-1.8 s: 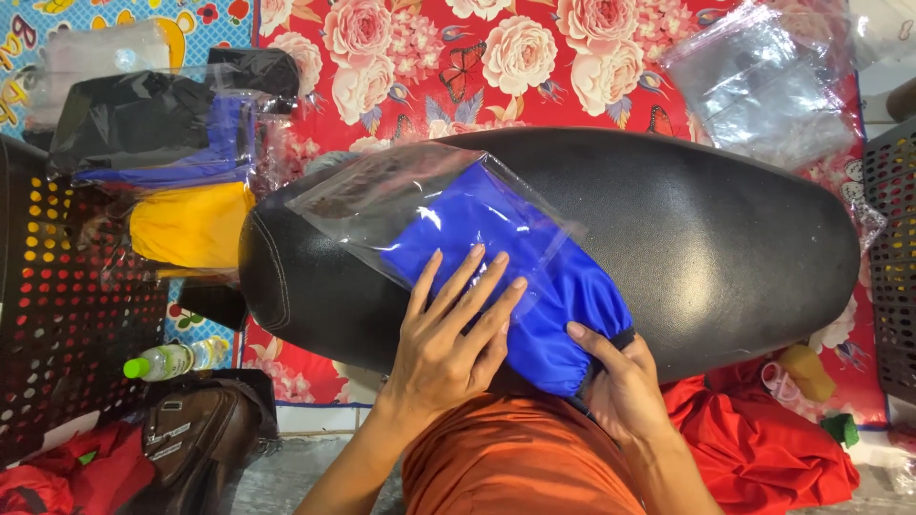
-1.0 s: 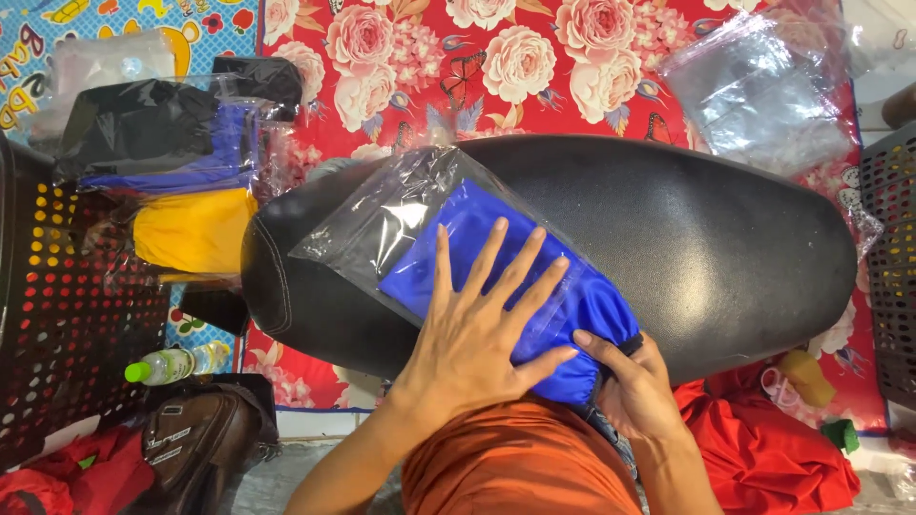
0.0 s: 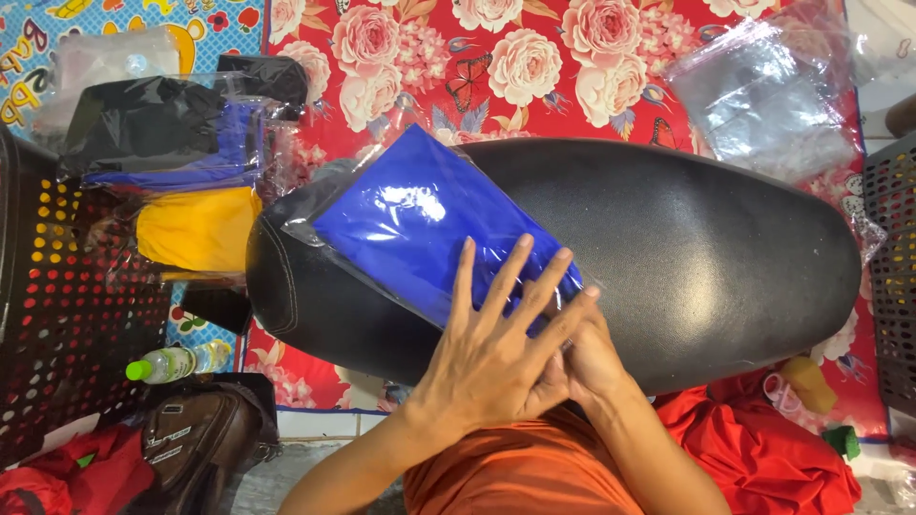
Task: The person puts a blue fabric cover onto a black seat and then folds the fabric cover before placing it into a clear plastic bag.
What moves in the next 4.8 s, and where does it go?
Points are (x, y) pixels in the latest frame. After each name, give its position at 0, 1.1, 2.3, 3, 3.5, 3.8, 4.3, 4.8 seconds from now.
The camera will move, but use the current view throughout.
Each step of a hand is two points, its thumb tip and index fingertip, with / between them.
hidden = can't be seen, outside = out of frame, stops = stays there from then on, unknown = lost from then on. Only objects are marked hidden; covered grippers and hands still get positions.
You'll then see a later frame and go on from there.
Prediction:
folded blue fabric cover: (437, 236) (531, 272) (542, 223) (435, 41) outside (427, 14) (445, 93) (521, 227)
clear plastic bag: (437, 236) (542, 281) (571, 242) (465, 54) outside outside (443, 73) (511, 222)
left hand: (571, 362)/(596, 290) (668, 436)/(676, 368) (455, 213)/(472, 165) (382, 47)/(393, 31) (370, 79)/(373, 52) (328, 101)/(352, 60) (393, 146)/(400, 110) (435, 195)/(428, 187)
right hand: (549, 291)/(532, 270) (639, 334)/(630, 319) (667, 261)/(649, 250) (675, 15)/(603, 64) outside outside (472, 3)/(465, 22) (497, 179)/(497, 180)

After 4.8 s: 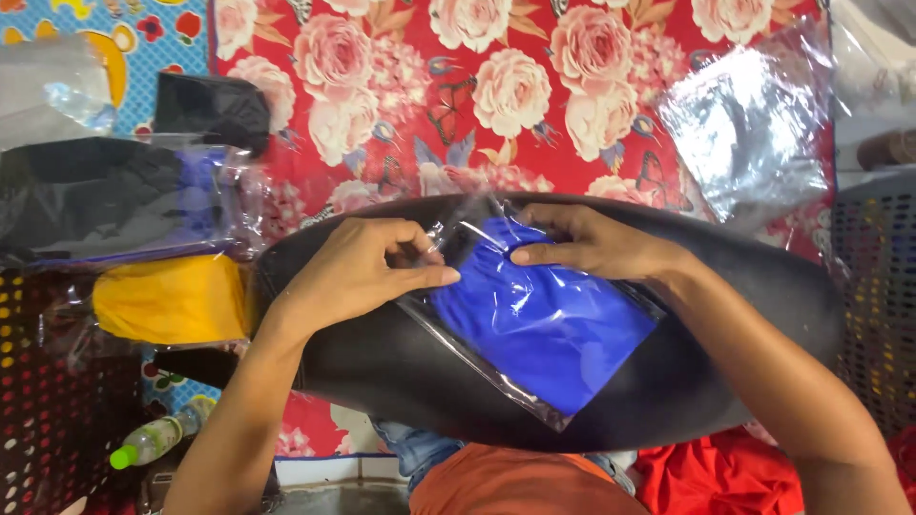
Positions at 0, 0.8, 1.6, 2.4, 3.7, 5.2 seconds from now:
folded blue fabric cover: (544, 315) (544, 303) (543, 306) (546, 304) outside (268, 92)
clear plastic bag: (532, 308) (525, 300) (525, 303) (525, 302) outside (268, 92)
left hand: (448, 283)/(435, 262) (441, 256)/(434, 259) (440, 257)/(435, 262) (447, 250)/(432, 223) outside (89, 67)/(46, 44)
right hand: (517, 258)/(512, 247) (468, 365)/(458, 283) (469, 369)/(465, 290) (500, 374)/(503, 292) (721, 248)/(727, 232) (713, 255)/(726, 240)

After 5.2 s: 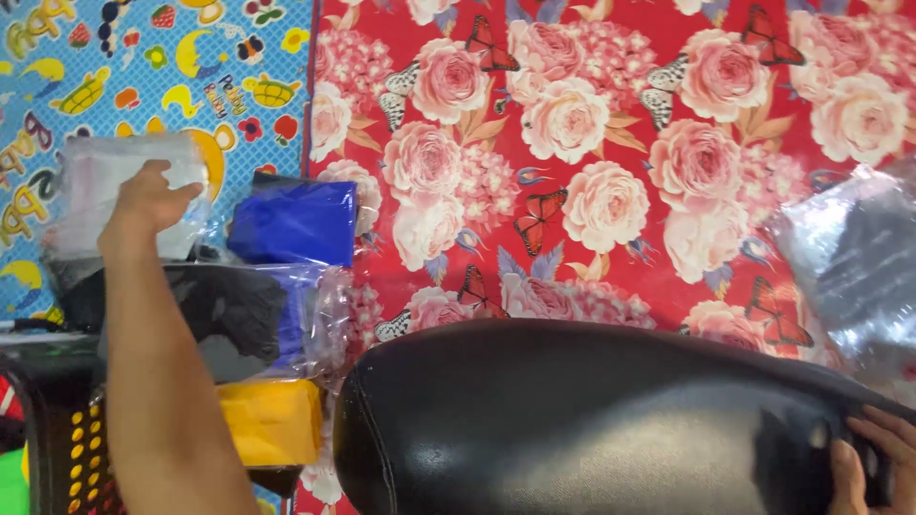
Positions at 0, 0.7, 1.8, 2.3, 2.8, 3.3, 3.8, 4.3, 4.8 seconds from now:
left hand: (200, 195)/(167, 174) (530, 344)/(524, 319) unknown
right hand: (842, 436)/(859, 417) outside unknown

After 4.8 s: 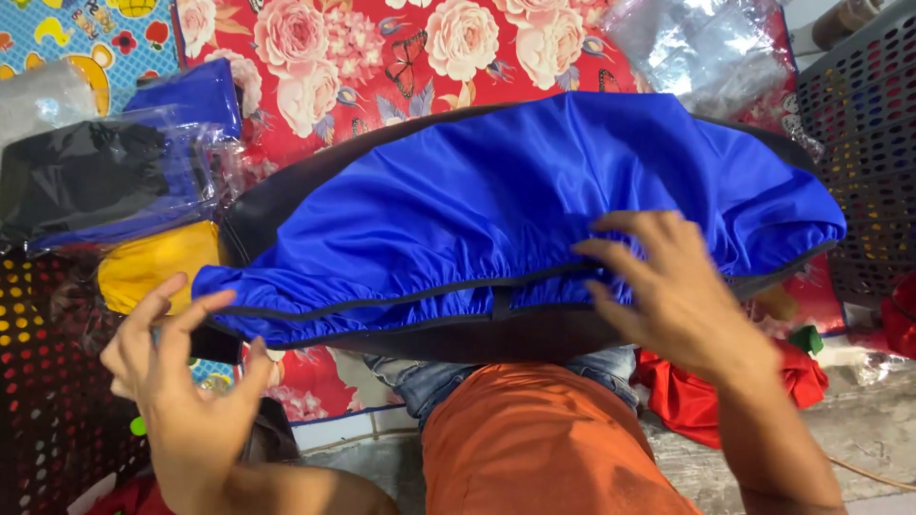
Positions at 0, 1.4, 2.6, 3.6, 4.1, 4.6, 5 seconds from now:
blue seat cover with black elastic hem: (522, 222) (510, 213) (508, 207) (514, 210) (519, 208) (523, 214) (528, 214)
left hand: (263, 351)/(236, 302) (452, 283)/(452, 308) (531, 325)/(518, 301) (467, 284)/(482, 295) (465, 281)/(474, 288) (452, 290)/(466, 299) (453, 306)/(448, 321)
right hand: (596, 290)/(583, 244) (549, 275)/(552, 300) (517, 289)/(515, 284) (510, 293)/(507, 293) (514, 293)/(505, 302) (522, 295)/(518, 292) (537, 292)/(532, 306)

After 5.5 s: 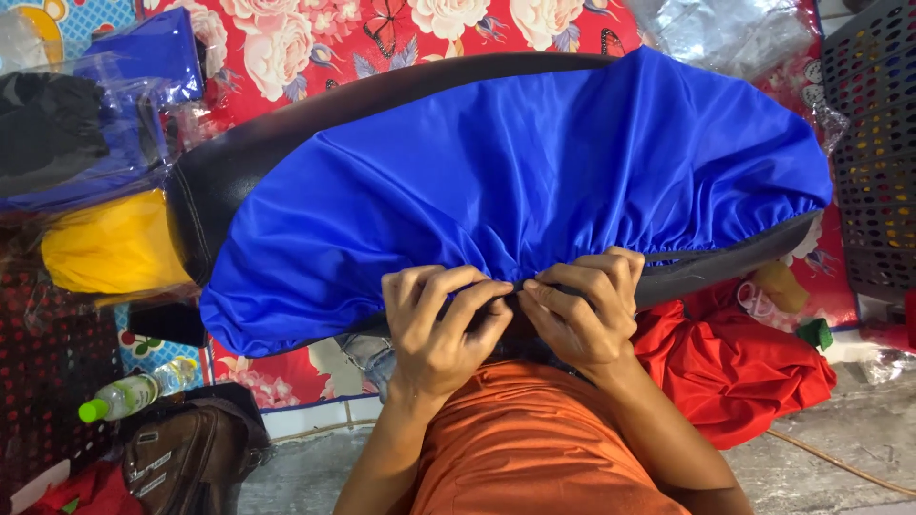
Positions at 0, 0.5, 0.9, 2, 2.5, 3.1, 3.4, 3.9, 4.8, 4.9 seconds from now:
blue seat cover with black elastic hem: (515, 186) (524, 187) (530, 181) (524, 183) (516, 184) (514, 189) (522, 189) (525, 207) (511, 203) (511, 202)
left hand: (497, 279)/(506, 283) (465, 285)/(464, 299) (431, 283)/(430, 296) (430, 264)/(427, 284) (441, 290)/(449, 293) (540, 294)/(543, 300) (520, 286)/(520, 296) (490, 284)/(488, 293) (462, 289)/(463, 303) (462, 289)/(463, 304)
right hand: (521, 275)/(522, 288) (579, 270)/(567, 274) (617, 277)/(612, 294) (587, 251)/(592, 259) (570, 272)/(560, 274) (566, 297)/(569, 304) (588, 278)/(589, 289) (654, 312)/(658, 325) (702, 273)/(697, 306) (700, 274)/(694, 306)

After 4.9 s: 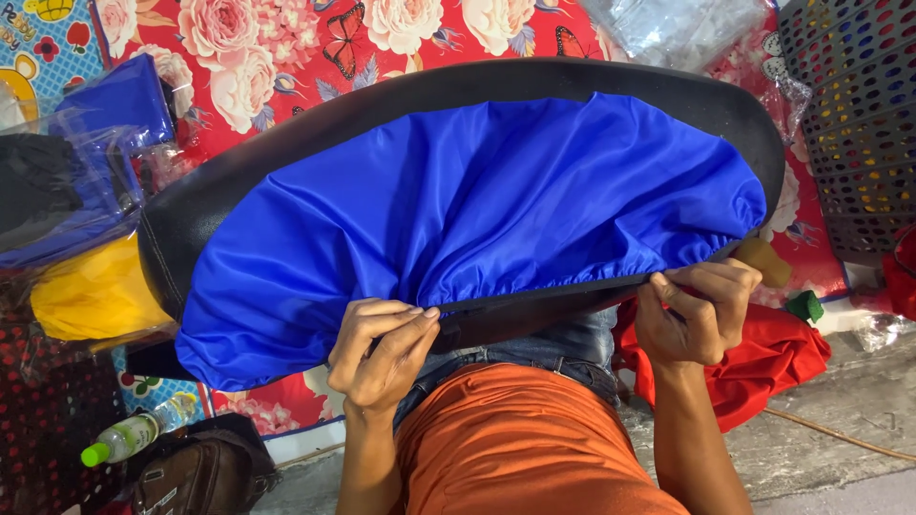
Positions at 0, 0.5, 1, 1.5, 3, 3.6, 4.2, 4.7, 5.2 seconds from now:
blue seat cover with black elastic hem: (469, 212) (470, 205) (470, 215) (470, 212) (479, 218) (454, 223) (445, 225) (448, 218) (441, 230)
left hand: (430, 301)/(430, 316) (459, 292)/(468, 278) (436, 287)/(443, 306) (467, 316)/(465, 310) (474, 312)/(473, 322) (482, 304)/(489, 289) (480, 313)/(479, 301) (434, 289)/(448, 308) (555, 339)/(536, 321)
right hand: (663, 263)/(659, 295) (578, 275)/(575, 271) (561, 280)/(551, 282) (554, 286)/(549, 280) (670, 271)/(673, 298) (578, 304)/(573, 290) (590, 292)/(592, 302) (605, 268)/(613, 282) (615, 284)/(629, 310)

